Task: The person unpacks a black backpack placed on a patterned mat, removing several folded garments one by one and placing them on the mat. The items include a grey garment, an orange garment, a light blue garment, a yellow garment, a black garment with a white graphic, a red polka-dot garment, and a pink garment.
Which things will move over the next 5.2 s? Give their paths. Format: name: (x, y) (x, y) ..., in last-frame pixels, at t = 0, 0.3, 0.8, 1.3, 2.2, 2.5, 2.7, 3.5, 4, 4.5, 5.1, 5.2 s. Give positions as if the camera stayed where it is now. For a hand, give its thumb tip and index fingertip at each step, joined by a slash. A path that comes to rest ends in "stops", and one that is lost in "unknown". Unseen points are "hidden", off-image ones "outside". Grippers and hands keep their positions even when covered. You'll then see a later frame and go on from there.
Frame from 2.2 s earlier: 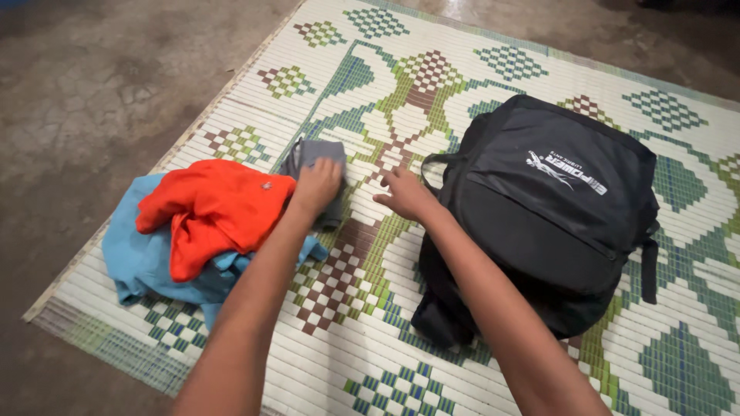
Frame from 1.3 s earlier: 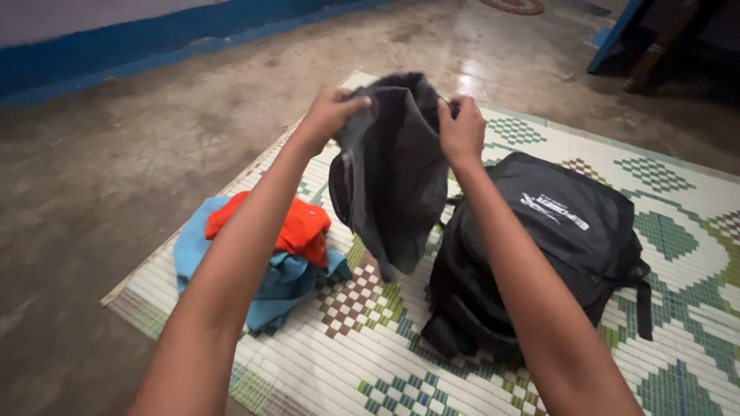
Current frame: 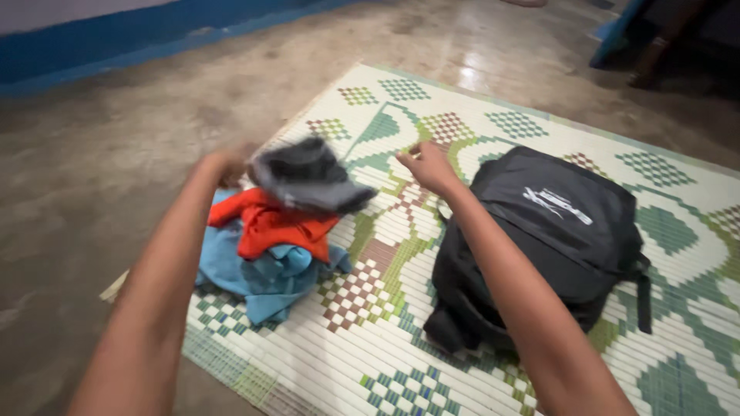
grey garment: (306, 179) (316, 191) stops
orange garment: hidden hidden hidden hidden (584, 228) (560, 222) (560, 231) (399, 199) (376, 169) (375, 174) (362, 182) (360, 156)
left hand: (258, 162)/(254, 167) (347, 222)/(341, 213) (481, 251)/(498, 239) (546, 232)/(551, 223) (518, 213)/(540, 187) (517, 211)/(542, 185) (528, 214)/(542, 196) (414, 82)/(398, 95) (392, 13)/(406, 38) outside/(331, 3) (275, 62)/(283, 67) (309, 105)/(300, 86)
right hand: (400, 158)/(415, 154) (466, 254)/(467, 203) (563, 192)/(561, 184) (552, 201)/(548, 185) (547, 215)/(554, 198) (548, 224)/(552, 204) (538, 223)/(538, 215) (517, 131)/(522, 129) (436, 174)/(456, 163) (415, 181)/(419, 183) (400, 125)/(396, 129) (397, 84)/(389, 79)

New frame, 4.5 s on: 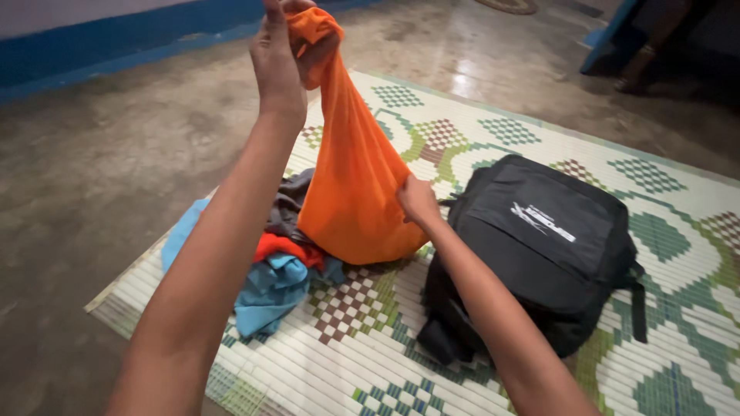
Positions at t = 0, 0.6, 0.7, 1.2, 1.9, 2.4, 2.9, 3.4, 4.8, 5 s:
orange garment: (356, 185) (346, 192) (343, 166) (352, 181) (348, 151) (357, 177) (357, 145) (349, 158) (361, 245) (360, 247)
left hand: (269, 5)/(306, 12) (251, 70)/(260, 75) (288, 114)/(280, 94) (297, 95)/(307, 105) (221, 45)/(247, 37) (357, 174)/(348, 148) (322, 45)/(344, 59) (220, 82)/(225, 73) (386, 267)/(401, 241) (390, 252)/(390, 250)
right hand: (400, 190)/(403, 192) (383, 134)/(379, 138) (377, 94)/(369, 88) (393, 84)/(378, 85) (413, 104)/(398, 102) (363, 75)/(345, 65) (387, 164)/(394, 159) (487, 96)/(472, 94) (428, 233)/(439, 218) (429, 236)/(437, 220)

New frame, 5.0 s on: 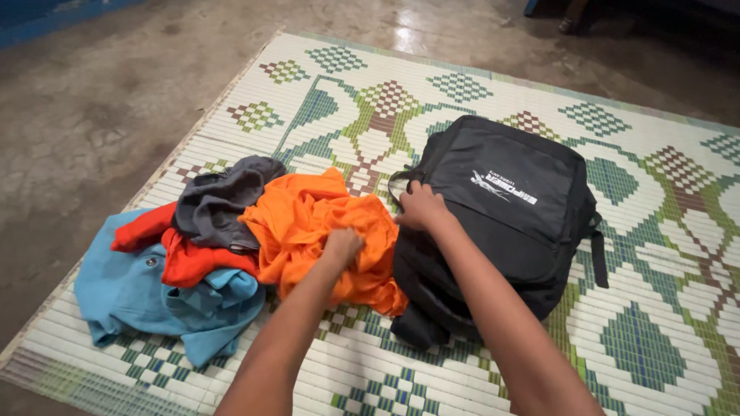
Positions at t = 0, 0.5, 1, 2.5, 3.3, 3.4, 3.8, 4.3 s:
orange garment: (324, 237) (271, 131) (243, 201) (325, 210) stops
left hand: (356, 240)/(356, 239) (257, 116)/(260, 98) (289, 204)/(275, 193) (439, 243)/(441, 239) (479, 265)/(501, 245) (486, 260)/(498, 244) (490, 260)/(489, 255) (477, 260)/(475, 254)
right hand: (396, 223)/(403, 203) (399, 229)/(407, 208) (439, 249)/(443, 205) (545, 236)/(558, 241) (568, 263)/(572, 249) (571, 262)/(574, 245) (569, 264)/(576, 250) (563, 270)/(565, 272)

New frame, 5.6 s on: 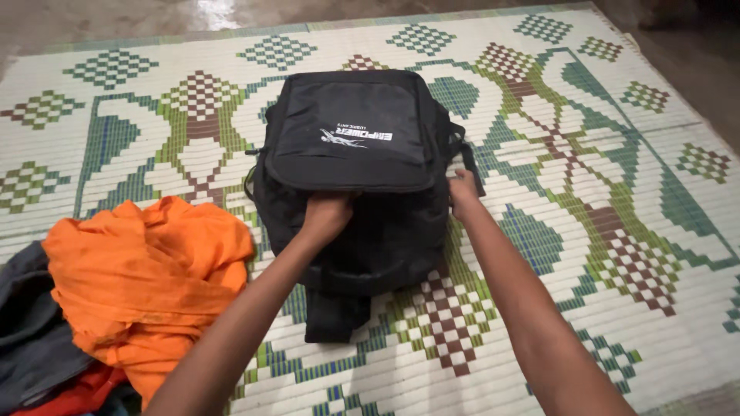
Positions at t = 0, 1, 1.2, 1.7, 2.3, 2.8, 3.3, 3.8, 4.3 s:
black backpack: (356, 179) (350, 176) (348, 179) (336, 207) (327, 232) (315, 225) (323, 219) (316, 235) (305, 233)
left hand: (345, 202)/(348, 195) (341, 220)/(343, 212) (342, 222)/(343, 214) (328, 238)/(334, 224) (320, 262)/(322, 279) (347, 281)/(344, 288) (363, 279)/(352, 281) (314, 282)/(308, 280) (256, 250)/(251, 250)
right hand: (444, 180)/(451, 172) (442, 180)/(442, 183) (445, 202)/(446, 193) (419, 277)/(420, 270) (330, 290)/(323, 283) (370, 289)/(362, 277) (367, 279)/(360, 263) (364, 275)/(368, 269) (377, 251)/(387, 248)

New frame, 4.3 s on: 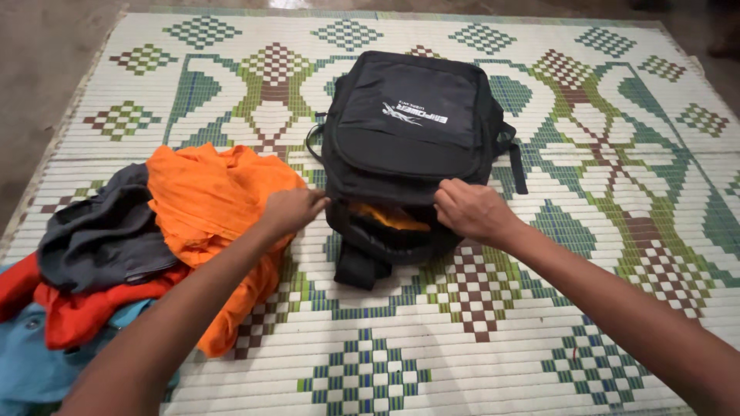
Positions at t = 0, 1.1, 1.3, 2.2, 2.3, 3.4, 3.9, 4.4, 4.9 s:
black backpack: (410, 156) (400, 118) (401, 121) (403, 193) stops
yellow garment: (391, 218) (391, 218) (391, 218) (387, 215) (382, 210) (236, 159) (213, 152) (187, 215) (190, 218)
left hand: (330, 201)/(324, 202) (332, 159)/(326, 163) (333, 174)/(323, 169) (357, 191)/(351, 188) (357, 173)/(349, 170) (179, 33)/(189, 52) outside/(97, 4) (140, 153)/(113, 140) (290, 198)/(278, 183)
right hand: (438, 207)/(447, 205) (464, 169)/(468, 163) (453, 194)/(452, 184) (424, 211)/(428, 202) (408, 225)/(417, 207) (303, 80)/(299, 82) (277, 119)/(281, 76) (341, 192)/(332, 161) (409, 209)/(412, 199)

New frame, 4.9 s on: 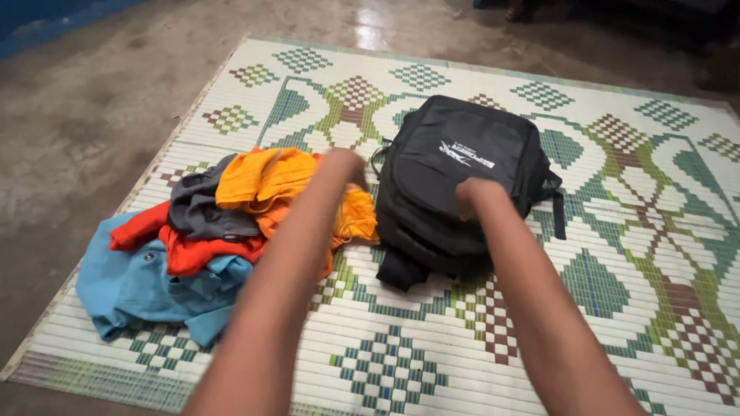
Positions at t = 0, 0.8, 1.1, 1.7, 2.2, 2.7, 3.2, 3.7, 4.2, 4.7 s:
black backpack: (460, 183) (477, 166) (484, 168) (489, 156) (494, 198) stops
black garment with white graphic: (441, 216) (441, 216) (457, 223) (449, 222) (449, 200) (439, 186) (425, 140) (407, 98) (413, 197) (406, 168)
left hand: (362, 192)/(353, 177) (416, 214)/(437, 200) (434, 204)/(441, 193) (446, 209)/(446, 207) (439, 175)/(432, 167) (400, 87)/(392, 94) (409, 112)/(415, 113) (338, 1)/outside (309, 46)/(318, 43) (396, 106)/(397, 78)
right hand: (462, 220)/(466, 213) (460, 211)/(470, 205) (485, 177)/(497, 172) (485, 178)/(495, 173) (477, 181)/(475, 174) (463, 112)/(465, 114) (468, 12)/(462, 11) outside outside outside

